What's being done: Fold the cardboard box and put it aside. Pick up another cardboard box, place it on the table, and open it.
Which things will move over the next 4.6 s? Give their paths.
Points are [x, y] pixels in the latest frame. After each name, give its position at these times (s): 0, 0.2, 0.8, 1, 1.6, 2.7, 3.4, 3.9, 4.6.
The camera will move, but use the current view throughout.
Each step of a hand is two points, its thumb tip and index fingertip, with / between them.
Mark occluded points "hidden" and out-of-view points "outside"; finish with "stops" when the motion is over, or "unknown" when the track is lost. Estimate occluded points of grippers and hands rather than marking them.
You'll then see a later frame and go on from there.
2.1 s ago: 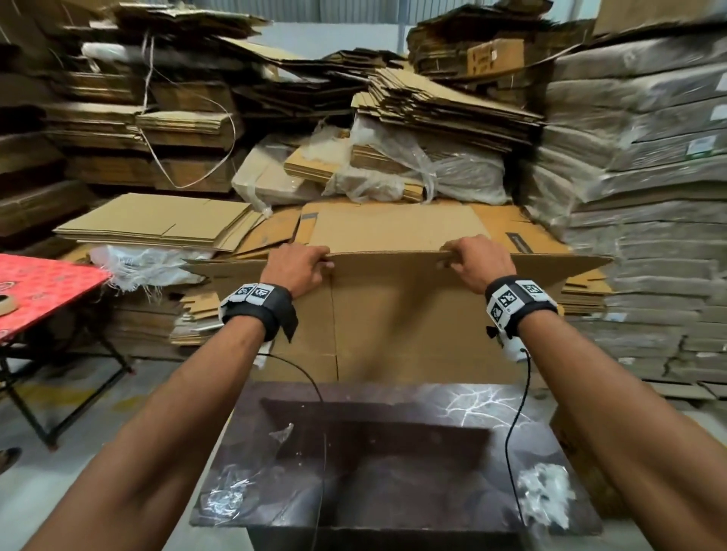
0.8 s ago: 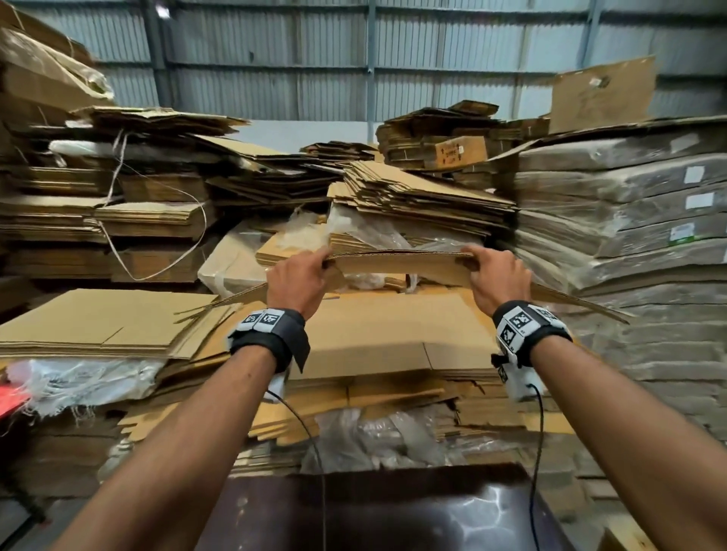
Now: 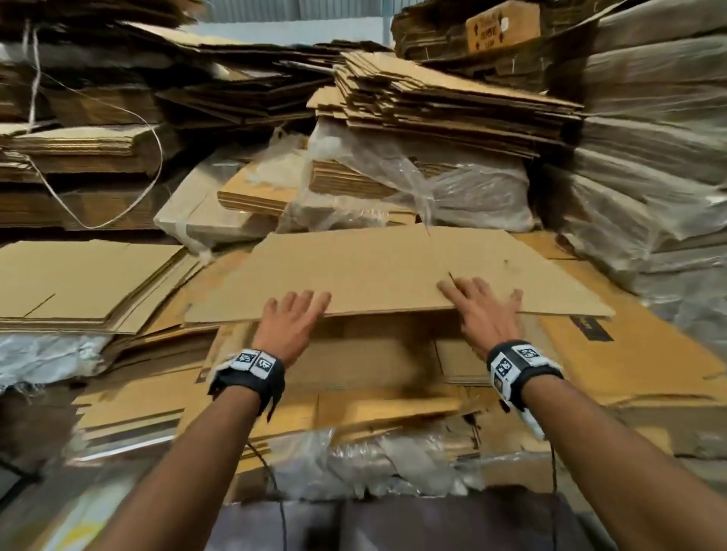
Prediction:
flattened cardboard box: [392, 270] [390, 303] [392, 313] [390, 315] [365, 337] stops
left hand: [297, 324]/[325, 291] [308, 364]/[333, 341] [322, 382]/[336, 356] [320, 382]/[335, 358] [356, 463]/[365, 428] unknown
right hand: [477, 316]/[442, 280] [469, 371]/[431, 337] [474, 386]/[434, 350] [475, 384]/[434, 350] [479, 464]/[466, 424] unknown

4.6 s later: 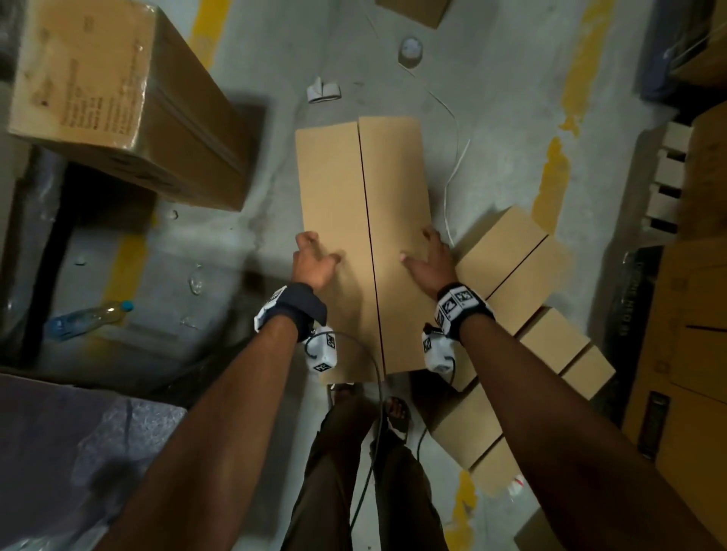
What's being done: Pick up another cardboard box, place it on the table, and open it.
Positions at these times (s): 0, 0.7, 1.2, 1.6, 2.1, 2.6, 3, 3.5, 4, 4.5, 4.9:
long brown cardboard box: [370, 248] [437, 95] hidden hidden outside outside outside outside outside outside outside
left hand: [341, 254]/[320, 239] [335, 168]/outside unknown
right hand: [401, 256]/[422, 229] [694, 120]/outside unknown

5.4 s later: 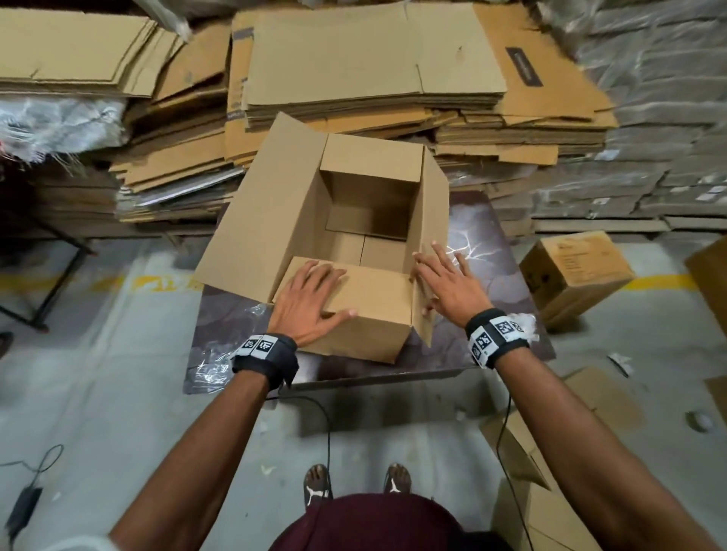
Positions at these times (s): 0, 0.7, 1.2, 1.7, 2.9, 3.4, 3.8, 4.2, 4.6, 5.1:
long brown cardboard box: [358, 241] [388, 237] [384, 226] [359, 228] [343, 223] [360, 221] stops
left hand: [354, 308]/[341, 273] [309, 297]/[299, 266] [352, 277]/[347, 267] [249, 270]/[233, 250] [363, 271]/[352, 260] [365, 271]/[351, 263] [368, 278]/[351, 261] [369, 280]/[351, 260] [368, 280]/[352, 259] [348, 332]/[354, 255]
right hand: [429, 306]/[415, 273] [343, 309]/[355, 280] [367, 290]/[378, 276] [344, 284]/[357, 272] [408, 252]/[425, 252] [451, 257]/[495, 235] [449, 256]/[487, 240] [448, 256]/[489, 239] [448, 257]/[490, 237] [409, 325]/[404, 260]

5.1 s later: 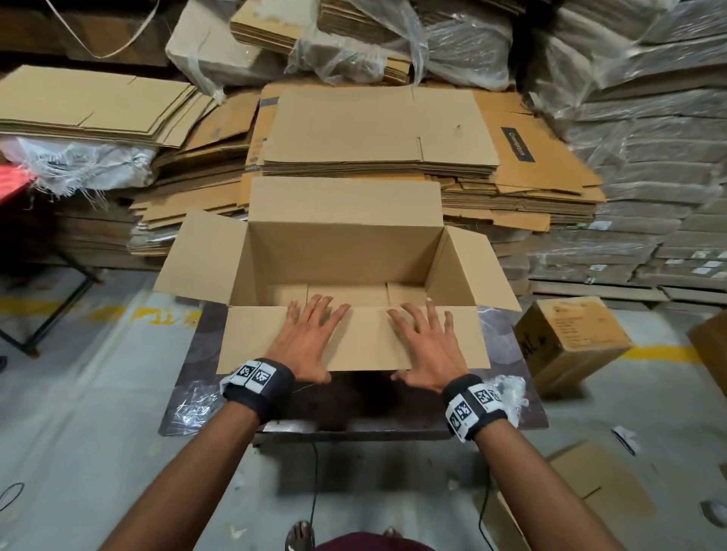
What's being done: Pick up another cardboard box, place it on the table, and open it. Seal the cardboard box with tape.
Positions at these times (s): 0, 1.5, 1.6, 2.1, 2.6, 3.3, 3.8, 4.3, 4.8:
long brown cardboard box: [348, 276] [352, 280] [350, 274] [350, 303] [352, 300] [343, 261] [351, 271] [382, 278] [379, 282]
left hand: [331, 381]/[344, 305] [277, 306]/[216, 273] [271, 301]/[217, 261] [266, 303]/[239, 279] [267, 325]/[232, 316] [263, 260]/[236, 233] [275, 304]/[252, 270] [292, 320]/[297, 306] [309, 329]/[308, 318]
right hand: [392, 380]/[392, 313] [418, 303]/[478, 280] [420, 294]/[479, 262] [436, 309]/[437, 268] [432, 306]/[481, 312] [429, 230]/[443, 171] [379, 287]/[399, 259] [319, 313]/[344, 277] [322, 329]/[334, 283]

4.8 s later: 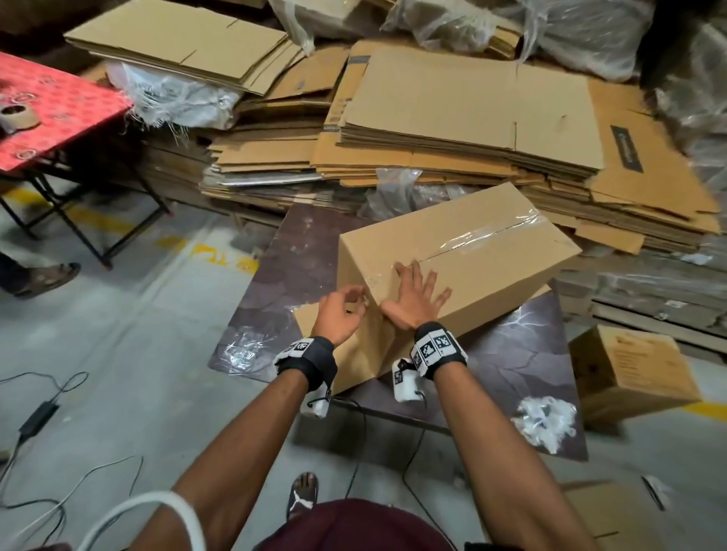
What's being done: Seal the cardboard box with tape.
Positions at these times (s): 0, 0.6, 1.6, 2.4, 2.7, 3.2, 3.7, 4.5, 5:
left hand: [365, 304]/[366, 293] [372, 307]/[368, 292] [355, 275]/[356, 277] [365, 264]/[348, 263] [358, 262]/[346, 262] [357, 288]/[359, 280] [363, 269]/[354, 270] [361, 269]/[354, 270] [357, 269]/[352, 270]
right hand: [380, 308]/[398, 264] [386, 272]/[398, 266] [381, 279]/[393, 262] [366, 297]/[368, 276] [363, 294]/[369, 273] [367, 293]/[369, 276] [365, 291]/[369, 275] [366, 272]/[370, 266] [368, 270]/[368, 272]

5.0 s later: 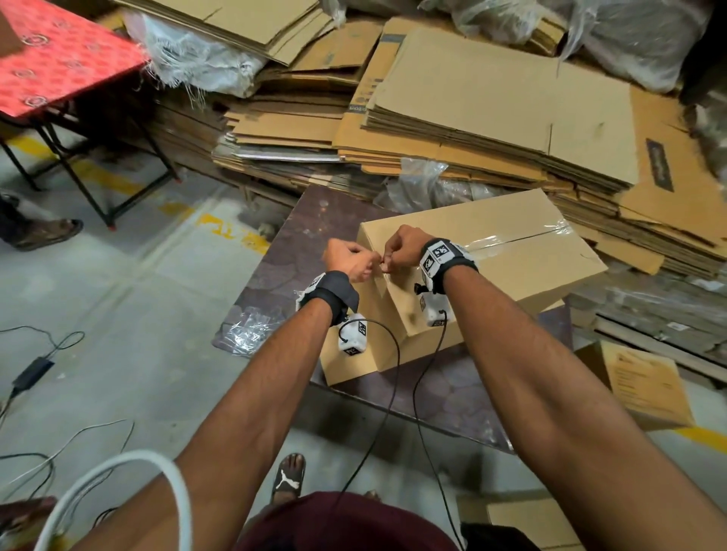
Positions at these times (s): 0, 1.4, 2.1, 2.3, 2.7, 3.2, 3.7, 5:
strip of clear packing tape: [484, 243] [478, 250] [481, 249] [481, 249] [482, 247] [474, 247] [444, 254] [500, 244]
left hand: [377, 263]/[373, 264] [377, 261]/[374, 261] [372, 288]/[375, 287] [370, 270]/[370, 256] [397, 279]/[377, 248] [397, 287]/[379, 256] [379, 280]/[385, 244] [433, 311]/[429, 241]
right hand: [388, 266]/[388, 267] [397, 277]/[389, 279] [391, 283]/[387, 271] [395, 280]/[384, 273] [402, 270]/[395, 270] [393, 278]/[389, 276] [427, 253]/[416, 240] [488, 225]/[490, 233]

